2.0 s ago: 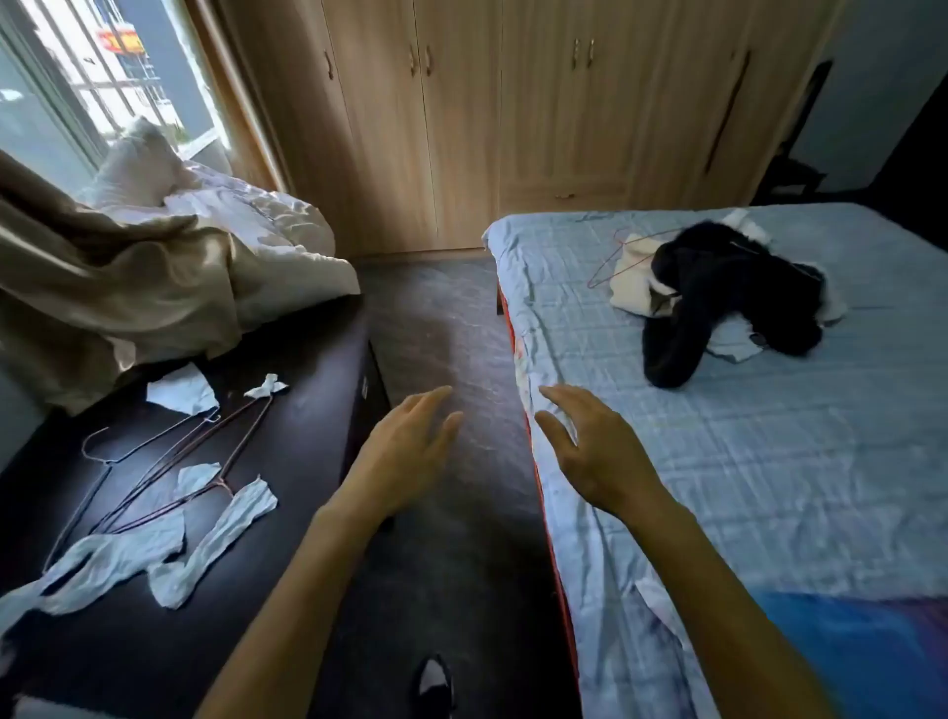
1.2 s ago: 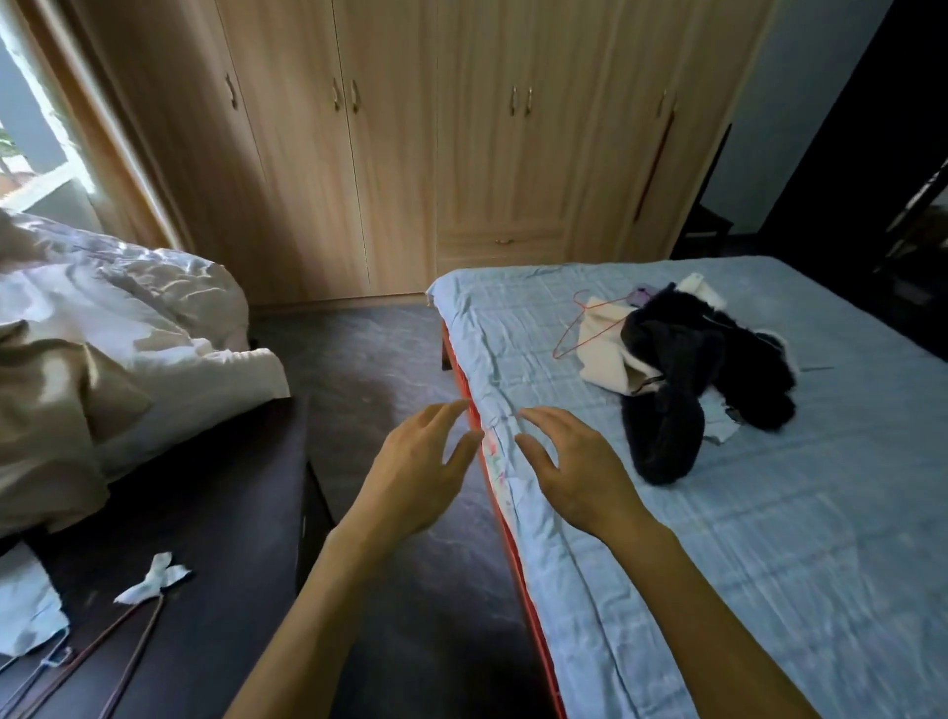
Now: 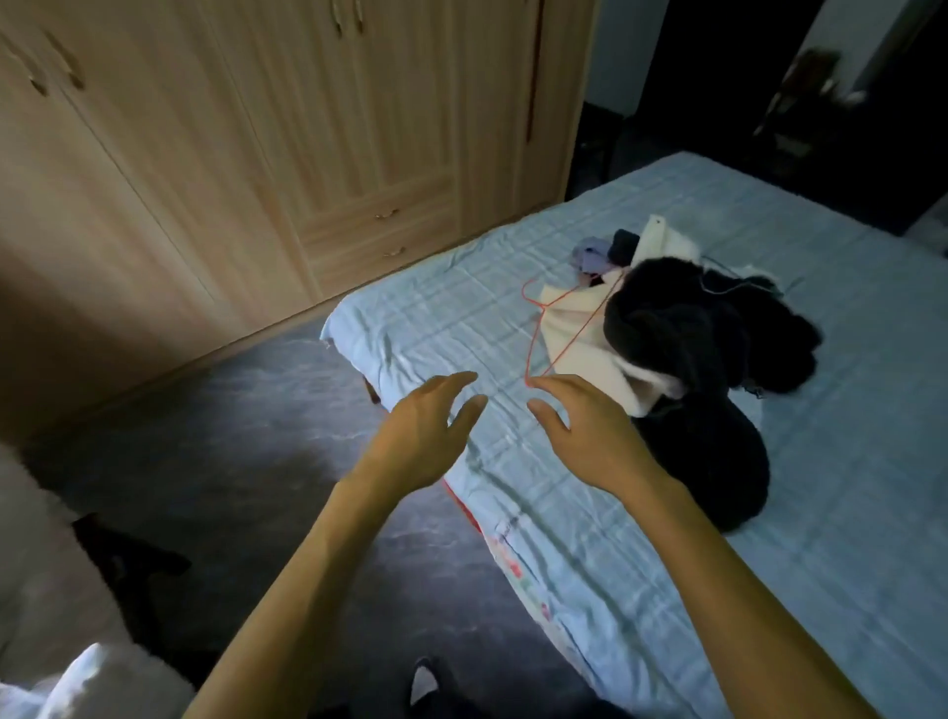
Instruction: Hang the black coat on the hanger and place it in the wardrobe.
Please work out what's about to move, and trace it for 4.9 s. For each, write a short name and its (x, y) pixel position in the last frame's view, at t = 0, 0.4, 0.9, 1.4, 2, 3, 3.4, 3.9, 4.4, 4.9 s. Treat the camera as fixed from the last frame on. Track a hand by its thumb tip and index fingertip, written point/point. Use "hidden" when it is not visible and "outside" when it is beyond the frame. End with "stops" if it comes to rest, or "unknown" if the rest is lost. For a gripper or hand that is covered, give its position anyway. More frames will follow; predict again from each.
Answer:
black fur-collared coat: (704, 363) (704, 363) (704, 363) (704, 363) (679, 349) (686, 318) (666, 306) (636, 226) (627, 210) (670, 189)
left hand: (483, 393)/(476, 366) (540, 329)/(542, 315) (644, 311)/(650, 294) (667, 305)/(676, 290) (687, 306)/(699, 295) (692, 256)/(674, 257) (702, 186)/(718, 186) (724, 51)/(735, 59) (724, 15)/(748, 8) (734, 46)/outside
right hand: (533, 399)/(531, 378) (595, 360)/(600, 344) (667, 336)/(674, 328) (688, 337)/(714, 333) (705, 308)/(761, 311) (669, 278)/(681, 259) (723, 217)/(747, 182) (720, 94)/(740, 44) (690, 66)/(709, 37) outside

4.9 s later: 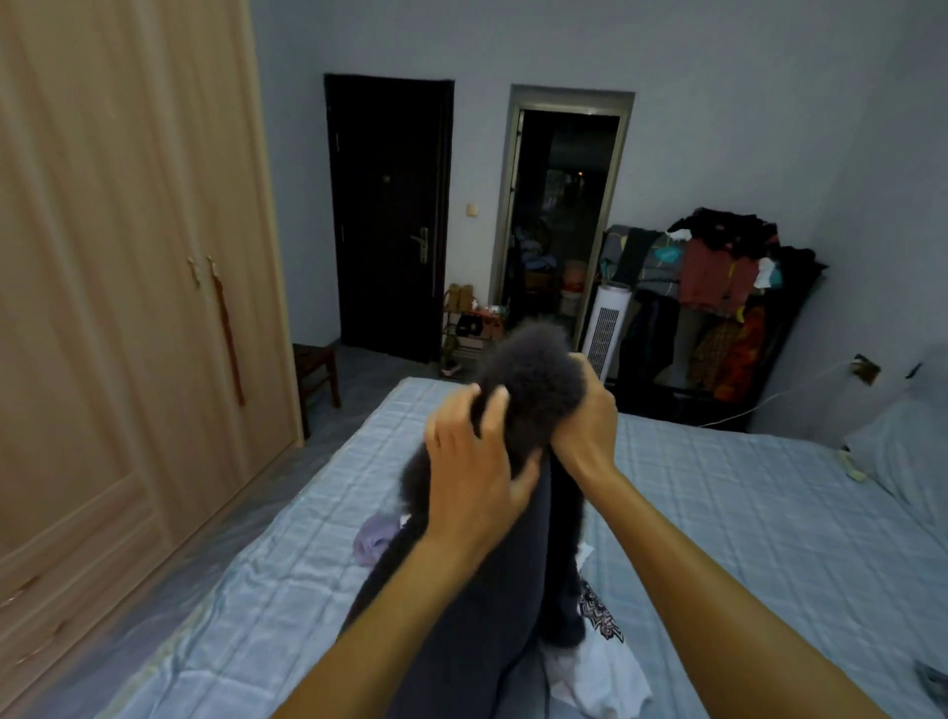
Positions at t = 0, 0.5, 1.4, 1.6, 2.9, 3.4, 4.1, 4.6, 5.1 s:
black fur-collared coat: (496, 549) (563, 477) (544, 628) (542, 708) hidden hidden outside (476, 718) (494, 695)
red wire hanger: (383, 708) (383, 708) (383, 708) (383, 708) (371, 703) (365, 686) (483, 573) (584, 633) (601, 641)
left hand: (536, 451)/(499, 388) (611, 358)/(562, 298) (539, 480)/(533, 470) (528, 587)/(514, 594) unknown
right hand: (543, 378)/(546, 364) (738, 266)/(726, 246) (616, 440)/(589, 417) (591, 557)/(568, 534) outside (324, 699)/(318, 705) (456, 550)/(458, 553) (590, 591)/(582, 598) (602, 606)/(598, 614)

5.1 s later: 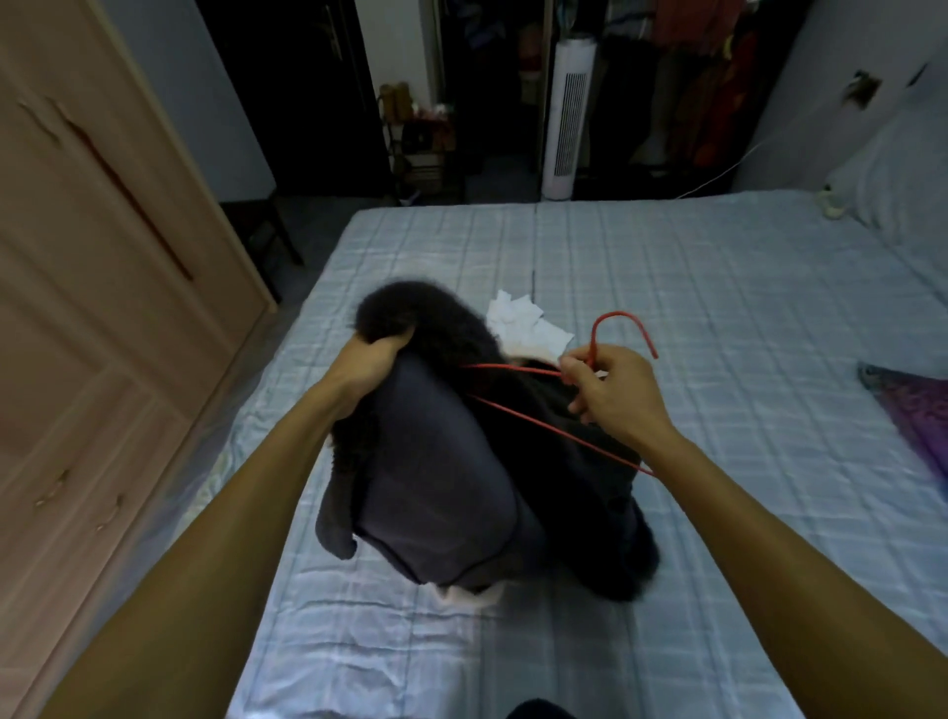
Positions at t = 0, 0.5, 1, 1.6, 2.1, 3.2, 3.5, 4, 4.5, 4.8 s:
black fur-collared coat: (474, 452) (467, 389) (479, 412) (502, 443) (489, 406) (534, 306) (587, 204) (583, 291) (581, 353) (598, 361)
red wire hanger: (570, 391) (643, 272) (582, 369) (607, 336) (575, 233) (511, 94) outside outside (612, 119) (756, 14)
left hand: (413, 321)/(399, 316) (398, 251)/(380, 238) (411, 399)/(419, 344) (542, 338)/(529, 304) (505, 248)/(493, 224) (436, 166)/(430, 126) (411, 16)/outside (444, 89)/(449, 23) (462, 166)/(472, 138) (544, 180)/(538, 151)
right hand: (565, 358)/(561, 366) (608, 236)/(600, 250) (566, 301)/(557, 304) (570, 294)/(564, 303) (558, 390)/(567, 362) (752, 151)/(731, 135) outside (845, 11)/(880, 26) (862, 83)/(830, 71) (766, 71)/(753, 88)

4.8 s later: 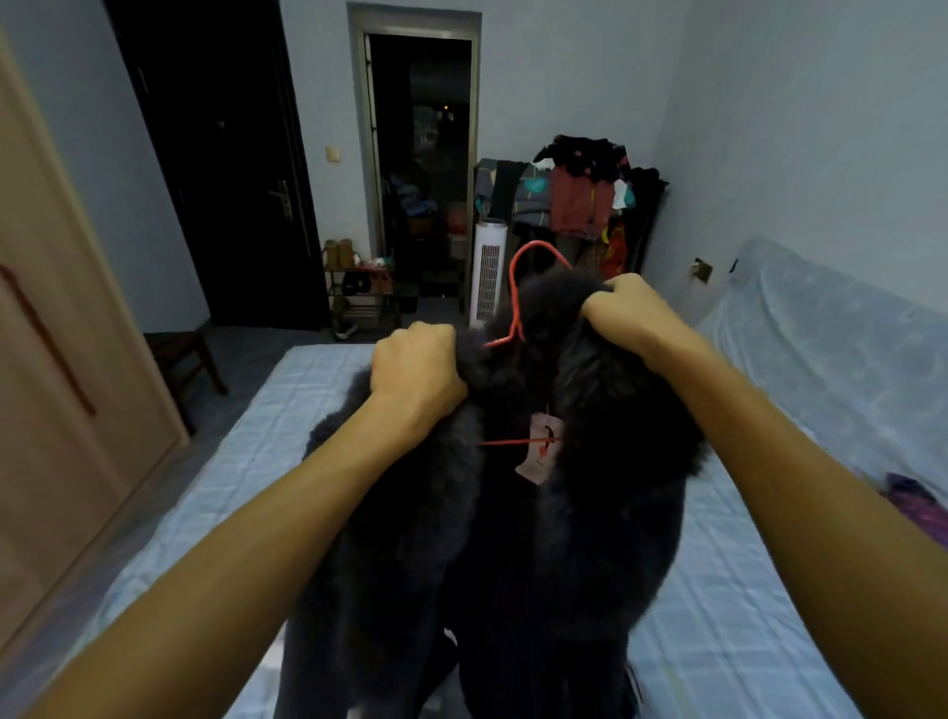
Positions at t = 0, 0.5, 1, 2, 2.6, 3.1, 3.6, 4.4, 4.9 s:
black fur-collared coat: (496, 519) (491, 486) (524, 435) (510, 417) (517, 416) (466, 432) (337, 446) outside hidden
red wire hanger: (515, 371) (478, 333) (541, 273) (519, 255) (505, 261) (487, 273) (354, 252) outside hidden
left hand: (448, 368)/(443, 347) (407, 320)/(395, 329) (423, 292)/(416, 269) (443, 244)/(404, 292) (455, 300)/(425, 293) (393, 288)/(365, 316) (271, 282)/(241, 322) unknown
right hand: (590, 310)/(584, 320) (556, 353)/(548, 326) (638, 312)/(644, 333) (612, 297)/(620, 308) (620, 286)/(614, 305) (581, 331)/(582, 340) (428, 275)/(414, 256) outside unknown

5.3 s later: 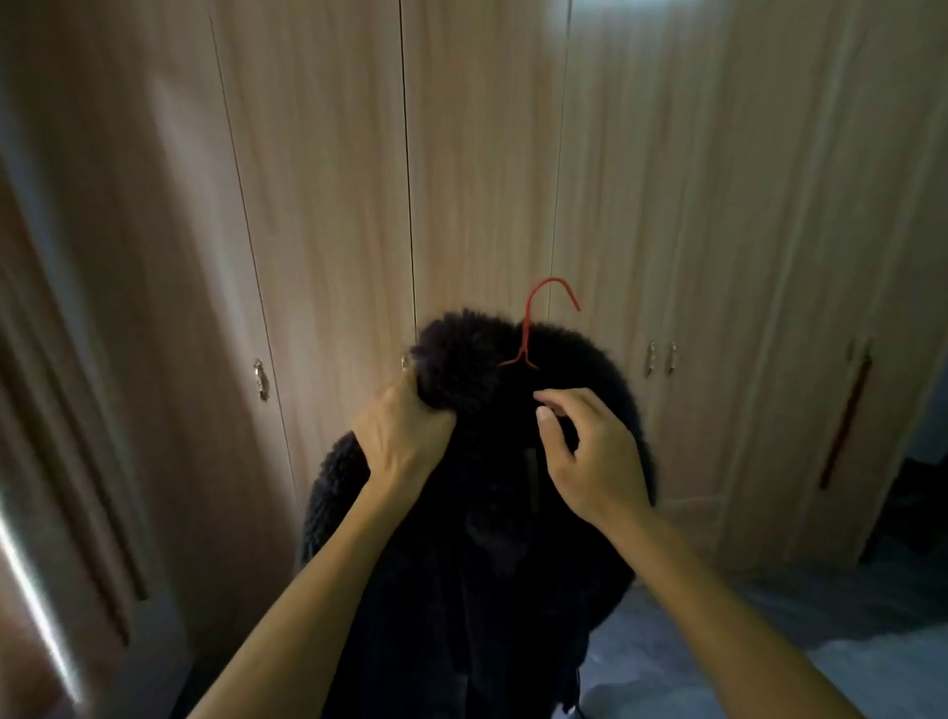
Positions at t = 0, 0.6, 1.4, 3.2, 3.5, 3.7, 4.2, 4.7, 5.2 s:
black fur-collared coat: (474, 526) (360, 483) (342, 437) hidden (388, 430) (397, 428) (473, 443) (539, 444) (504, 446)
red wire hanger: (523, 357) (376, 369) (351, 370) hidden (411, 375) (420, 368) (495, 372) (558, 371) (514, 363)
wooden wardrobe door: (481, 193) (481, 193) (481, 193) (469, 332) (481, 336) (489, 338) (540, 343) (584, 347) (536, 346)
left hand: (441, 403)/(434, 392) (320, 410)/(314, 415) (315, 395)/(308, 405) unknown
right hand: (543, 408)/(533, 392) (433, 400)/(431, 394) (420, 383)/(420, 384) (446, 396)/(470, 404) unknown

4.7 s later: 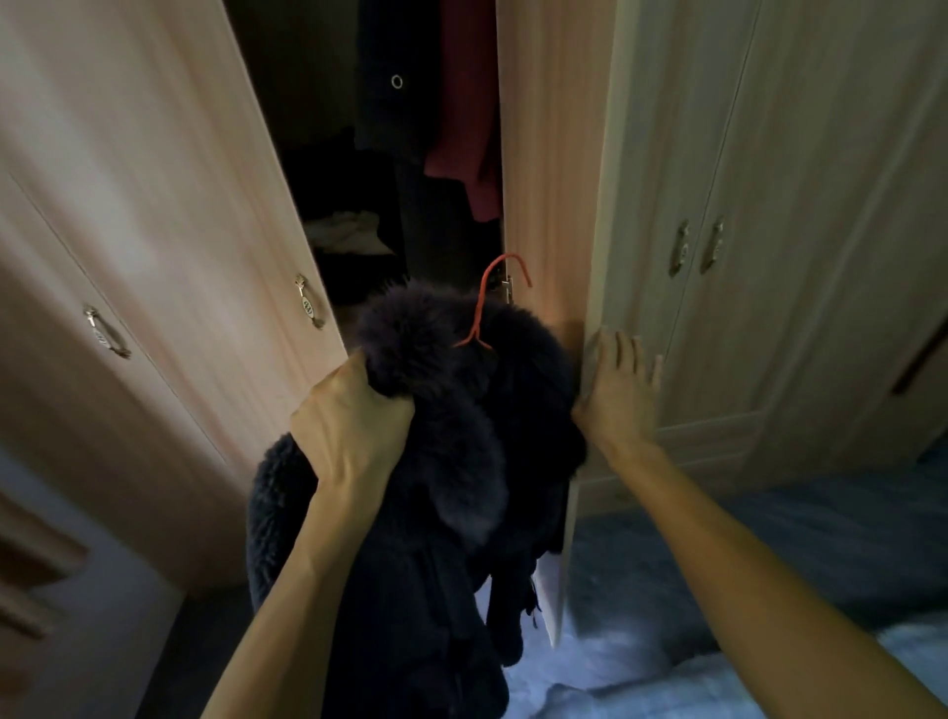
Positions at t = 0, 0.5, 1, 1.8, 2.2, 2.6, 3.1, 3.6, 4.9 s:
black fur-collared coat: (430, 497) (355, 510) (137, 439) (136, 298) (163, 285) (132, 315) outside outside outside
red wire hanger: (474, 338) (379, 331) (149, 267) (123, 161) (150, 172) (122, 194) outside outside outside
wooden wardrobe door: (563, 252) (500, 262) stops
wooden wardrobe door: (178, 230) (178, 230) (178, 230) (95, 41) (108, 55) (79, 45) outside outside outside
left hand: (398, 372)/(382, 378) (303, 374)/(290, 390) (70, 331)/(52, 342) (46, 208)/(29, 226) (83, 225)/(62, 234) (46, 251)/(14, 272) outside outside outside
right hand: (578, 396)/(605, 334) (464, 339)/(470, 300) (237, 239)/(273, 229) (219, 145)/(272, 133) (232, 153)/(274, 130) (211, 165)/(257, 133) (98, 201)/(162, 156) outside outside

